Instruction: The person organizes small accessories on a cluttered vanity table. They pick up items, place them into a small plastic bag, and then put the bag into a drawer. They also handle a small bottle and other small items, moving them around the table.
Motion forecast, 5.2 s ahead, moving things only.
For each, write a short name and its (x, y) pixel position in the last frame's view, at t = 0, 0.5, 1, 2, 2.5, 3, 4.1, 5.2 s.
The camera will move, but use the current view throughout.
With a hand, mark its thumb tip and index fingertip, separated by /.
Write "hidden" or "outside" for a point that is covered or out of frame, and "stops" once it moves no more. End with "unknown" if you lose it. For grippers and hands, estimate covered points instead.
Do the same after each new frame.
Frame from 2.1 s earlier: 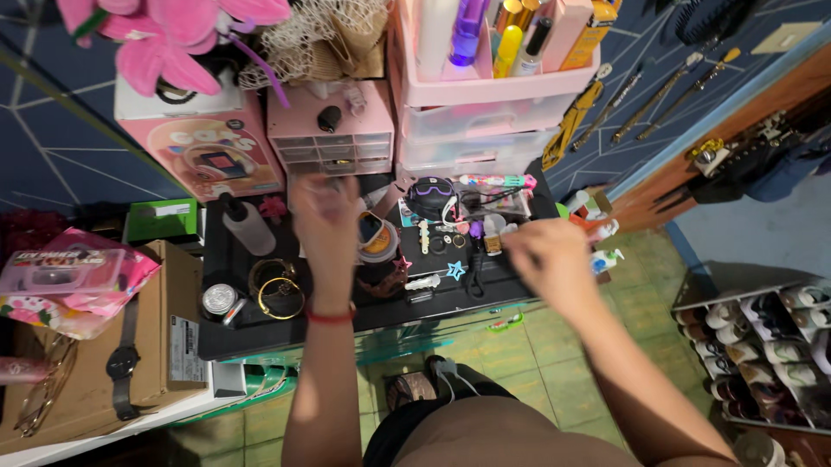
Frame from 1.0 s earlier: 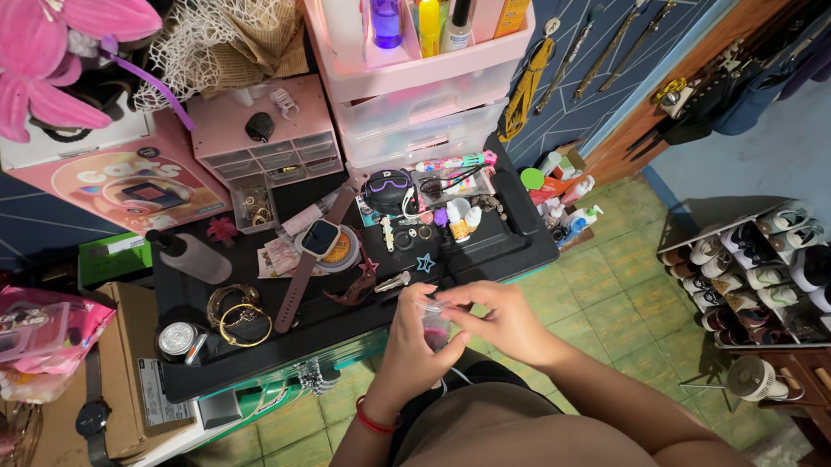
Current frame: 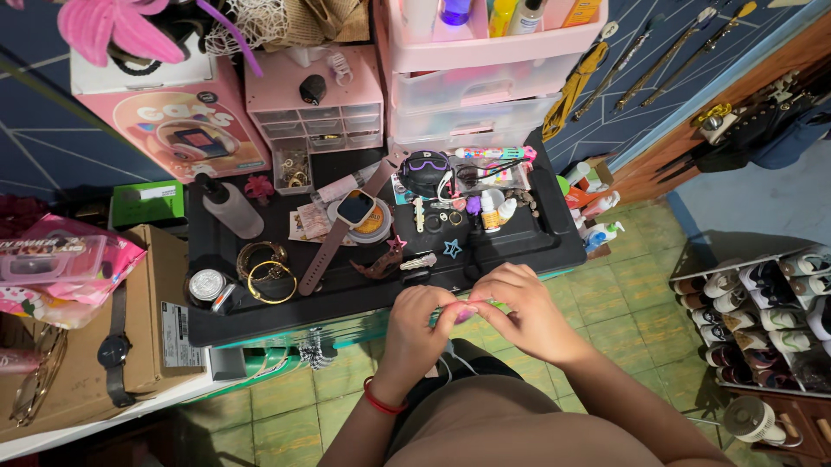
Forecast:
small clear bag with pink items: (464, 313) (454, 278) (442, 301) (282, 154) (279, 165) hidden hidden hidden
small clear jewelry drawer: (292, 169) (292, 169) (292, 169) (292, 169) (273, 159) (280, 150) hidden (287, 142)
left hand: (463, 306)/(454, 307) (459, 314)/(431, 268) (442, 303)/(433, 306) (275, 191)/(285, 181) (271, 178)/(282, 172) (277, 166)/(289, 163) (264, 262)/(269, 247) (251, 250)/(251, 251)
right hand: (475, 309)/(475, 300) (480, 280)/(477, 275) (452, 292)/(442, 272) (280, 158)/(283, 145) (285, 176)/(283, 169) (295, 171)/(276, 156) (273, 198)/(253, 181) (349, 65)/(348, 38)

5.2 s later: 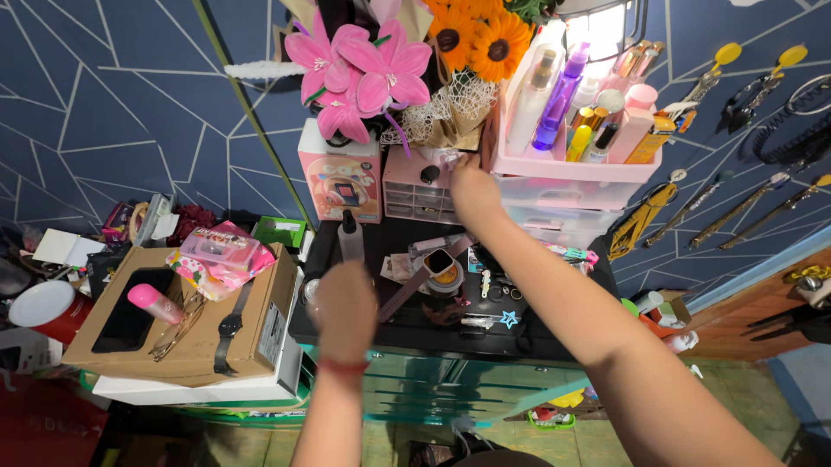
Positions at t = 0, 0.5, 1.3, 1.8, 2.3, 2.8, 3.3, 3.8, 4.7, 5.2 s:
pink star hair clip: (459, 309) (459, 309) (459, 309) hidden hidden hidden (493, 302) (451, 325) hidden hidden
cream beaded hair clip: (486, 283) (486, 283) (486, 283) (486, 283) (486, 283) (486, 283) (486, 283) (491, 292) (501, 310) (473, 313)
left hand: (361, 280)/(360, 281) (342, 308)/(333, 269) (455, 218)/(448, 194) (477, 329)/(464, 314) (477, 322)/(472, 314) (487, 307)/(489, 300) (493, 303)/(493, 300) (449, 307)/(456, 308) (508, 316)/(514, 341) (487, 316)/(493, 325)
right hand: (463, 175)/(467, 159) (475, 221)/(470, 202) (540, 344)/(540, 333) (512, 339)/(510, 324) (512, 334)/(513, 317) (513, 323)/(510, 309) (503, 306)/(500, 293) (497, 305)/(484, 280) (530, 293)/(527, 286) (522, 299)/(513, 280)

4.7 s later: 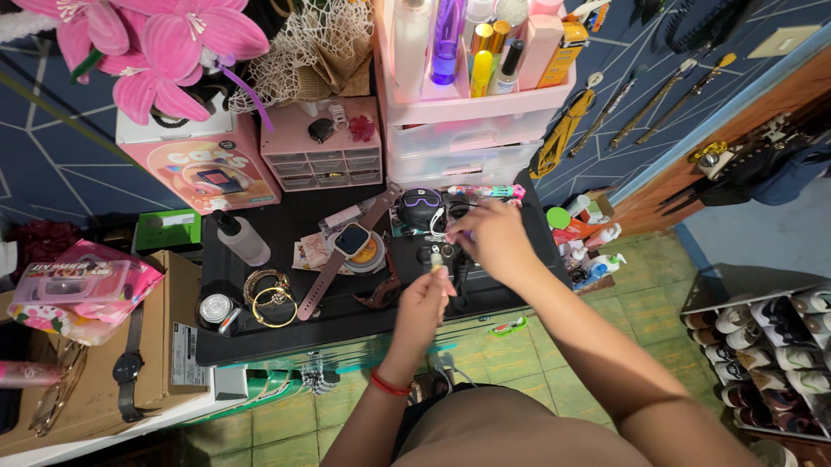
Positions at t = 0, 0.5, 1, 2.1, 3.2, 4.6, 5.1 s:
cream beaded hair clip: (436, 261) (409, 269) (441, 283) (413, 300) (416, 294) (412, 291) (412, 269)
left hand: (442, 271)/(453, 295) (420, 275)/(429, 282) (460, 289)/(465, 293) (433, 303)/(442, 302) (439, 292)/(440, 304) (432, 297)/(435, 301) (433, 272)/(438, 274)
right hand: (460, 241)/(456, 234) (453, 248)/(440, 229) (468, 288)/(455, 272) (458, 217)/(460, 211) (453, 210)/(463, 200) (448, 220)/(455, 211) (463, 218)/(467, 206)

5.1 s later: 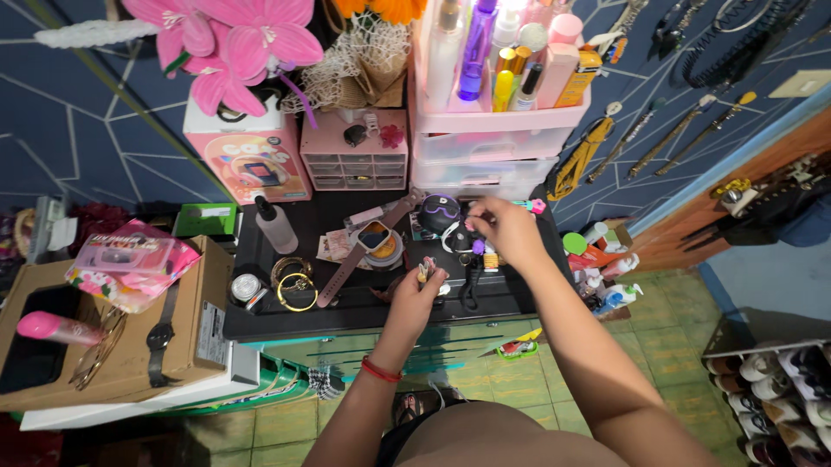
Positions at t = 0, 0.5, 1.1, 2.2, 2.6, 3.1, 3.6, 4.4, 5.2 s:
cream beaded hair clip: (422, 272) (444, 271) (423, 293) (423, 304) (425, 305) (440, 315) (403, 308) (405, 311) (396, 316)
clear packet with rainbow accessory: hidden (515, 225) (515, 225) (516, 240) (480, 301) (475, 305) (436, 292) (436, 296) (426, 297)
small amber bottle with white cap: hidden hidden (510, 250) (510, 250) (510, 250) (510, 250) (510, 250) (545, 274) (494, 78)
left hand: (440, 273)/(445, 276) (463, 270)/(462, 280) (439, 291)/(434, 287) (445, 302)/(444, 318) (442, 302)/(449, 311) (461, 313)/(467, 318) (421, 303)/(423, 314) (423, 307)/(426, 318) (414, 309)/(418, 318)
right hand: (472, 224)/(477, 214) (469, 253)/(462, 248) (446, 312)/(442, 295) (539, 241)/(542, 234) (499, 298)/(498, 292) (518, 297)/(516, 282) (520, 252)/(526, 231) (541, 273)/(548, 261) (506, 75)/(501, 57)

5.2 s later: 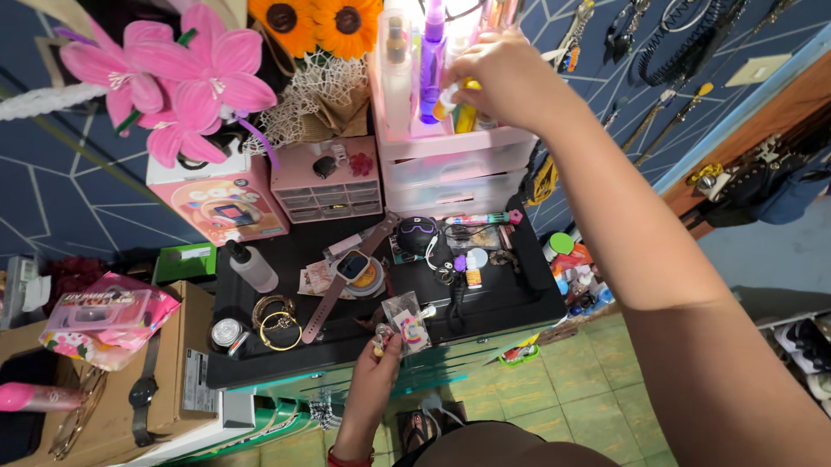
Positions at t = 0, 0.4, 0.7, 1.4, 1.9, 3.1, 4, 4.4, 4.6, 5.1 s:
cream beaded hair clip: (379, 346) (379, 347) (382, 348) (382, 347) (383, 347) (403, 346) (386, 352) (384, 353) (389, 355) (403, 350)
clear packet with rainbow accessory: (408, 323) (408, 325) (410, 326) (410, 324) (411, 324) (431, 326) (415, 331) (414, 332) (418, 333) (432, 333)
small amber bottle with white cap: (445, 102) (452, 110) (460, 118) (454, 111) (430, 119) stops
small amber bottle with white cap: (473, 272) (473, 272) (473, 272) (473, 272) (473, 272) (476, 271) (426, 119) stops
left hand: (396, 338)/(402, 345) (395, 337)/(404, 345) (398, 338)/(405, 345) (399, 338)/(406, 344) (400, 339)/(407, 345) (420, 339)/(424, 345) (403, 345)/(409, 351) (402, 345)/(408, 352) (407, 347)/(412, 355) (421, 345)/(426, 351)
right hand: (456, 99)/(449, 82) (469, 107)/(452, 96) (474, 113)/(458, 105) (469, 101)/(449, 100) (442, 112)/(426, 99) (468, 284)/(477, 257) (418, 129)/(419, 93) (464, 167)/(463, 152) (524, 222)/(533, 224) (522, 284)/(531, 259)

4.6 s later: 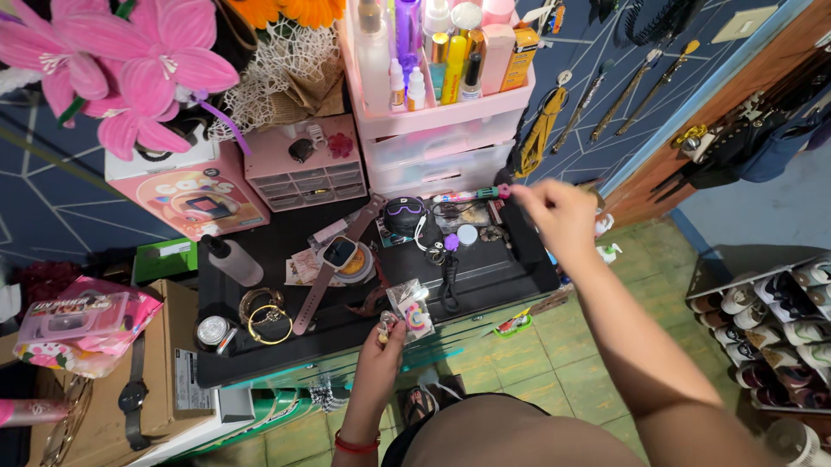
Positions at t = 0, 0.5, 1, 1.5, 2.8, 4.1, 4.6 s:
cream beaded hair clip: (383, 333) (398, 328) (395, 331) (389, 336) (373, 350) (316, 394) (318, 389)
clear packet with rainbow accessory: (412, 310) (426, 309) (422, 308) (416, 311) (399, 322) (332, 360) (334, 355)
dark beaded bracelet: (495, 235) (495, 235) (497, 232) (432, 81) (408, 208) (281, 213) (290, 234)
left hand: (401, 324)/(406, 332) (415, 322)/(421, 327) (411, 321)/(417, 328) (407, 324)/(413, 332) (390, 337)/(397, 340) (325, 378)/(335, 374) (326, 373)/(339, 369)
right hand: (515, 190)/(523, 192) (514, 254)/(522, 228) (500, 241)/(507, 232) (448, 56)/(456, 55) (410, 183)/(399, 179) (279, 184)/(271, 185) (282, 207)/(277, 207)

